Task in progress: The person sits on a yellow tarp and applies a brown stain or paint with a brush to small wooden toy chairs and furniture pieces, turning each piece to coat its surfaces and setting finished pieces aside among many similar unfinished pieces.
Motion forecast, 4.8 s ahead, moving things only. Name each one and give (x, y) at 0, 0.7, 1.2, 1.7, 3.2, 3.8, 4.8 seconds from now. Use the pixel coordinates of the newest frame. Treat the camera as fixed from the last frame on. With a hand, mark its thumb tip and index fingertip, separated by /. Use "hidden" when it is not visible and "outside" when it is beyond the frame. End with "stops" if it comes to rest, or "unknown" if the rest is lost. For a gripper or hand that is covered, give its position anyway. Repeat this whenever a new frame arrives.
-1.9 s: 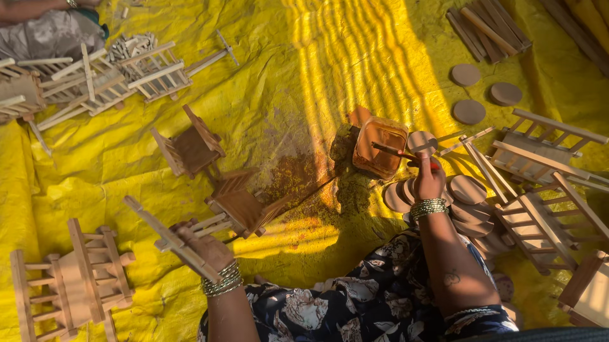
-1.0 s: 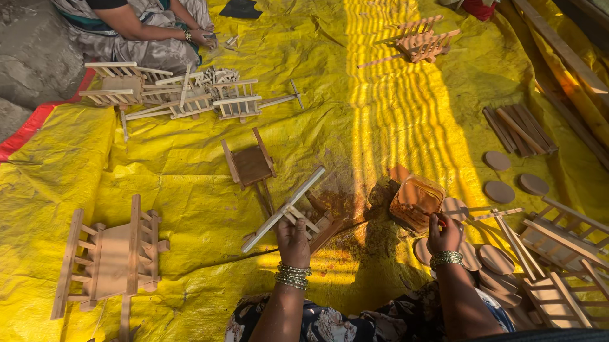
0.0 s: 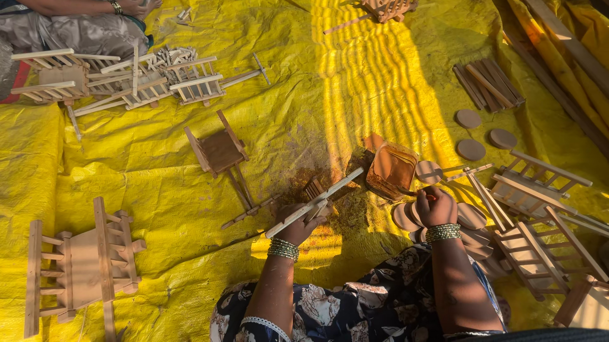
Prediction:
wooden toy cart with T-shaped yoke: (314, 201) (314, 199) (317, 192) (318, 194) (337, 199) (329, 199) (326, 207)
paintbrush with red handle: (417, 194) (429, 191) (422, 192) (434, 197) (374, 223) (380, 222) (359, 241)
left hand: (327, 219)/(315, 212) (324, 213)/(317, 210) (328, 210)/(318, 211) (326, 215)/(315, 212) (329, 223)/(314, 203) (325, 219)/(304, 198) (323, 223)/(299, 200)
right hand: (419, 190)/(422, 189) (451, 176)/(445, 191) (430, 180)/(427, 186) (452, 184)/(445, 194) (380, 221)/(375, 221) (395, 221)/(389, 222) (369, 253)/(365, 247)

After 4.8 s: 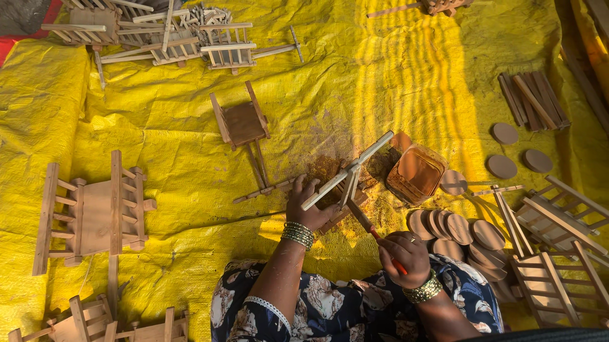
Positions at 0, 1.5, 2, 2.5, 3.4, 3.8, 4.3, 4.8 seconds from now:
paintbrush with red handle: (374, 234) (390, 217) (376, 220) (387, 217) (385, 209) (380, 213) (362, 225) (349, 234)
left hand: (337, 208)/(316, 182) (318, 196)/(313, 179) (310, 190)/(309, 179) (316, 192)/(318, 187) (301, 188)/(302, 183) (300, 188)/(300, 184) (305, 186)/(306, 181) (313, 181)/(313, 176)
right hand: (382, 247)/(379, 241) (399, 223)/(394, 218) (381, 232)/(381, 223) (390, 226)/(389, 218) (400, 209)/(392, 208) (391, 218)/(387, 215) (368, 239)/(366, 231) (350, 254)/(348, 241)

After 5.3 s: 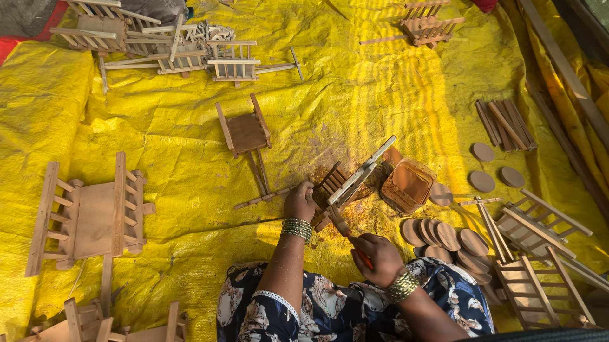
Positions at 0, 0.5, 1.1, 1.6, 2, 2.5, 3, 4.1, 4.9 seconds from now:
paintbrush with red handle: (349, 237) (351, 237) (368, 234) (371, 230) (377, 226) (359, 228) (386, 217) (355, 225) (347, 227)
left hand: (310, 189)/(310, 185) (309, 190)/(310, 186) (303, 191)/(304, 187) (299, 192)/(298, 187) stops
right hand: (354, 253)/(350, 239) (357, 254)/(354, 242) (371, 250)/(370, 236) (372, 245)/(371, 232) (380, 240)/(380, 230) (363, 243)/(361, 232) (386, 240)/(389, 226) (358, 250)/(359, 229) (355, 248)/(352, 228)

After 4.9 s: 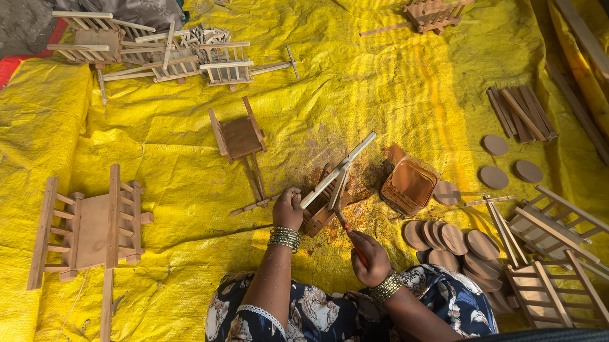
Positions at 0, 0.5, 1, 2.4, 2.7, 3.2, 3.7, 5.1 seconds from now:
paintbrush with red handle: (347, 230) (355, 238) (358, 223) (350, 227) (354, 222) (349, 225) (362, 224) (333, 237)
left hand: (298, 195)/(298, 191) (300, 195)/(299, 191) (297, 196)/(297, 193) (297, 197)/(297, 194) (295, 197)/(295, 194) (294, 198)/(294, 195) (294, 197)/(294, 195) (287, 204)/(288, 194)
right hand: (356, 251)/(352, 231) (360, 252)/(357, 242) (364, 246)/(363, 233) (355, 245)/(354, 235) (359, 242)/(359, 231) (355, 242)/(354, 230) (370, 243)/(370, 231) (339, 258)/(338, 244)

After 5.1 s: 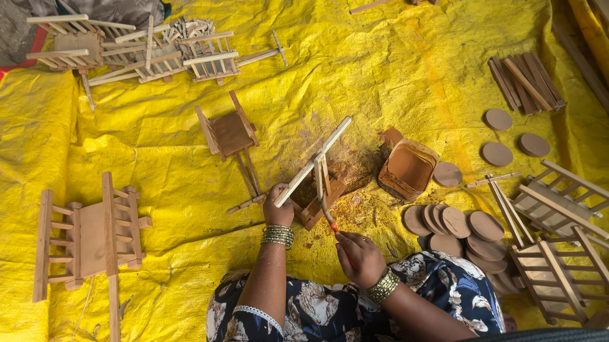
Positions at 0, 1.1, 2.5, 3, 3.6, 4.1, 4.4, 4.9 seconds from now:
wooden toy cart with T-shaped yoke: (318, 187) (322, 191) (322, 189) (322, 189) (332, 181) (342, 188) (320, 176) (316, 178)
paintbrush with red handle: (333, 226) (348, 223) (338, 224) (349, 219) (346, 210) (354, 216) (359, 220) (347, 185)
left hand: (286, 196)/(287, 186) (292, 190)/(292, 188) (290, 189)/(290, 186) (293, 192)/(291, 187) (312, 173)/(304, 157) (386, 199)/(375, 166) (315, 148)/(312, 134) (303, 145)/(303, 135)
right hand: (340, 247)/(338, 233) (355, 238)/(352, 226) (343, 248)/(343, 233) (352, 243)/(351, 223) (345, 225)/(345, 210) (332, 223)/(332, 213) (360, 233)/(362, 217) (361, 197)/(352, 182)

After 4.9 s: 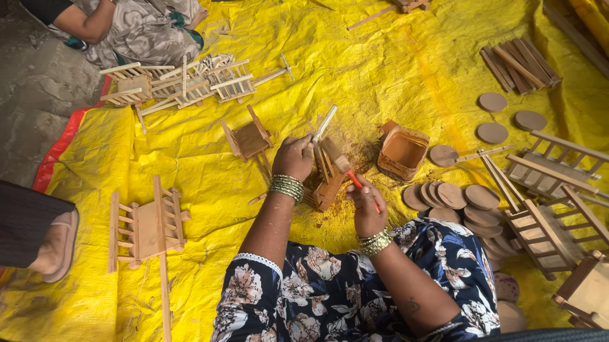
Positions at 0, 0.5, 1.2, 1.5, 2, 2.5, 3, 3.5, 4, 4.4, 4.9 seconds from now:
paintbrush with red handle: (351, 176) (345, 176) (342, 166) (347, 157) (344, 152) (349, 180) (344, 178) (340, 172) (338, 183) (341, 176) (336, 169)
left hand: (310, 145)/(310, 137) (310, 143)/(311, 133) (307, 141)/(307, 132) (306, 141)/(306, 133) (308, 142)/(308, 134) (308, 140)/(307, 132) (309, 139)/(310, 131) (316, 136)/(317, 130) (322, 138)/(323, 130) (318, 136)/(319, 130) (311, 141)/(313, 131)
right hand: (364, 185)/(355, 173) (355, 174)/(345, 169) (354, 167)/(345, 160) (364, 161)/(353, 153) (365, 161)/(355, 154) (354, 176)/(348, 174) (350, 180)/(344, 174) (342, 196)/(341, 179) (345, 200)/(345, 187) (347, 197)/(345, 183) (343, 189)/(341, 176)

